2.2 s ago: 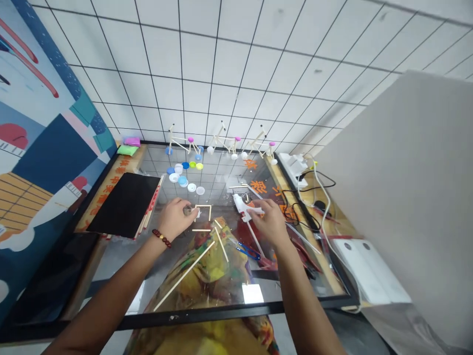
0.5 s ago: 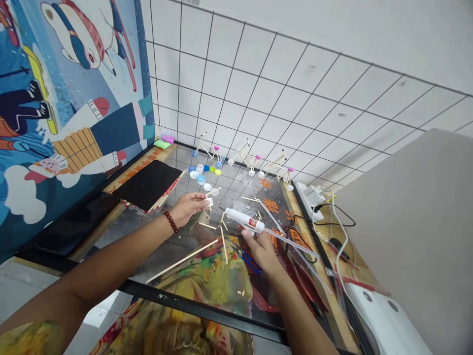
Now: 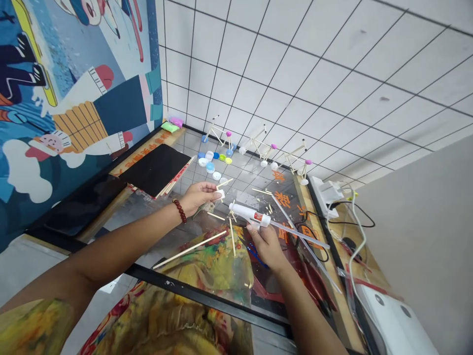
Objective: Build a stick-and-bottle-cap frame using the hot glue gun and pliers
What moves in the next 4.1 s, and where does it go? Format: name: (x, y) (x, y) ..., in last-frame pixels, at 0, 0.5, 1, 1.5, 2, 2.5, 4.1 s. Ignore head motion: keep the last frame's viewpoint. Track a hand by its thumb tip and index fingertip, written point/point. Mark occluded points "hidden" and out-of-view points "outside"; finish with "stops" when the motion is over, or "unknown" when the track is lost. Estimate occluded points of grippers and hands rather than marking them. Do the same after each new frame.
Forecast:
white hot glue gun: (251, 215) (251, 214) (251, 215) (251, 214) (250, 215) (248, 215) (272, 207)
right hand: (248, 225)/(243, 226) (247, 225)/(244, 224) (247, 225)/(244, 224) (247, 225)/(244, 224) (247, 224)/(244, 226) (246, 225)/(243, 223) (267, 215)/(268, 208)

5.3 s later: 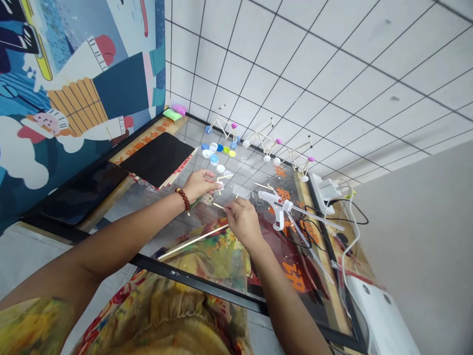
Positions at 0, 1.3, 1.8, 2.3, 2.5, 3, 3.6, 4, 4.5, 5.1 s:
white bottle cap with glued stick frame: (220, 183) (220, 184) (221, 188) (221, 189) (221, 189) (222, 190) (223, 190) (222, 191) (222, 192) (219, 194)
short wooden stick: (220, 206) (230, 212) (228, 202) (227, 200) (225, 201) stops
left hand: (227, 189)/(215, 178) (224, 188)/(215, 176) (227, 193)/(217, 176) (226, 195)/(217, 177) (226, 194)/(217, 177) (228, 196)/(218, 178) (228, 197)/(217, 178) (227, 196)/(217, 178) (228, 198)/(218, 178) (217, 199)/(224, 182)
right hand: (228, 209)/(224, 211) (228, 213)/(227, 211) (230, 204)/(227, 203) (231, 202)/(228, 201) (231, 202)/(227, 202) (230, 203)/(227, 202) stops

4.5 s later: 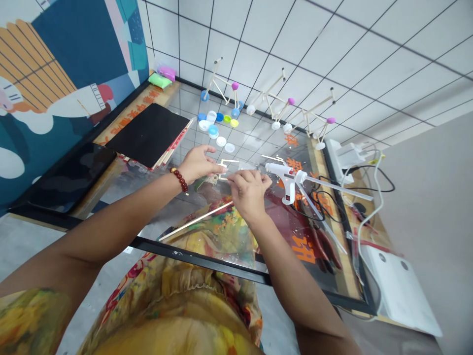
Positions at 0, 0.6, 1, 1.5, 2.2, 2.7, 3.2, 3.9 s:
left hand: (230, 173)/(217, 152) (217, 175)/(224, 155) (218, 177)/(223, 164) (217, 175)/(222, 168) (218, 174)/(224, 168) (218, 175)/(225, 167) (214, 171)/(224, 161) (218, 174)/(224, 168)
right hand: (232, 181)/(227, 180) (227, 182)/(226, 180) (228, 181)/(226, 182) (232, 182)/(227, 184) (230, 182)/(226, 185) (231, 181)/(227, 179) (261, 175)/(252, 170) (228, 184)/(223, 182)

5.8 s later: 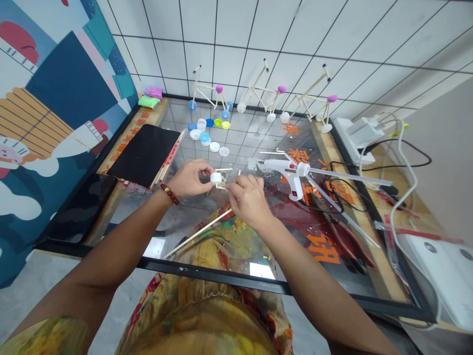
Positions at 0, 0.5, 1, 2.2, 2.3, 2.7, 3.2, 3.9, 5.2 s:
left hand: (212, 182)/(214, 177) (211, 183)/(214, 177) (212, 183)/(215, 176) (213, 182)/(216, 175) (213, 182)/(216, 175) (212, 183)/(216, 174) (198, 155)/(201, 156) (209, 184)/(220, 174) (208, 184)/(220, 169)
right hand: (229, 190)/(226, 192) (228, 189)/(226, 192) (227, 189)/(224, 190) (229, 189)/(227, 191) (229, 188)/(228, 191) (230, 189)/(228, 187) (264, 177)/(258, 175) (235, 190)/(231, 186) (252, 181)/(248, 178)

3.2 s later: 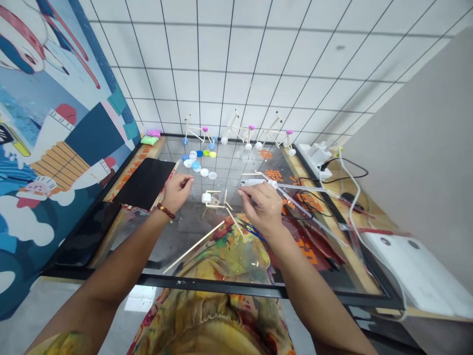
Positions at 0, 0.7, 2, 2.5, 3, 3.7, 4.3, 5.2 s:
left hand: (192, 181)/(194, 181) (202, 204)/(211, 195) (201, 203)/(210, 191) (200, 203)/(211, 190) (203, 202)/(210, 195) (203, 203)/(211, 196) (203, 203)/(210, 196) (189, 180)/(190, 170)
right hand: (241, 193)/(237, 192) (224, 207)/(221, 204) (236, 198)/(233, 196) (229, 203)/(225, 202) (219, 207)/(217, 208) (219, 207)/(216, 209) (216, 209)/(215, 208) (238, 206)/(234, 207)

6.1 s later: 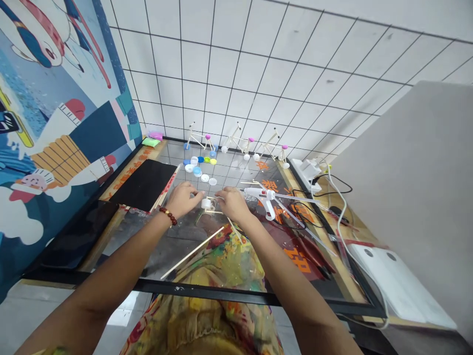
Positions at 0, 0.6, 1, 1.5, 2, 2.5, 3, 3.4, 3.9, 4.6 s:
white bottle cap with glued stick frame: (207, 203) (205, 201) (204, 200) (204, 198) (210, 193) stops
short wooden stick: (214, 212) (207, 212) (207, 212) (206, 209) (215, 199) (217, 199) (223, 196) stops
left hand: (203, 192)/(198, 200) (205, 195)/(202, 196) (206, 200)/(201, 195) (205, 198)/(201, 195) (211, 188)/(208, 189) (212, 194)/(209, 193) (214, 196)/(213, 192) stops
right hand: (218, 198)/(215, 197) (222, 201)/(217, 201) (220, 202)/(217, 201) (212, 212)/(209, 213) (217, 198)/(220, 196) (218, 198)/(220, 196) (224, 195)/(226, 193) (224, 195)/(226, 191) (225, 196)/(227, 194) (222, 198)/(225, 190)

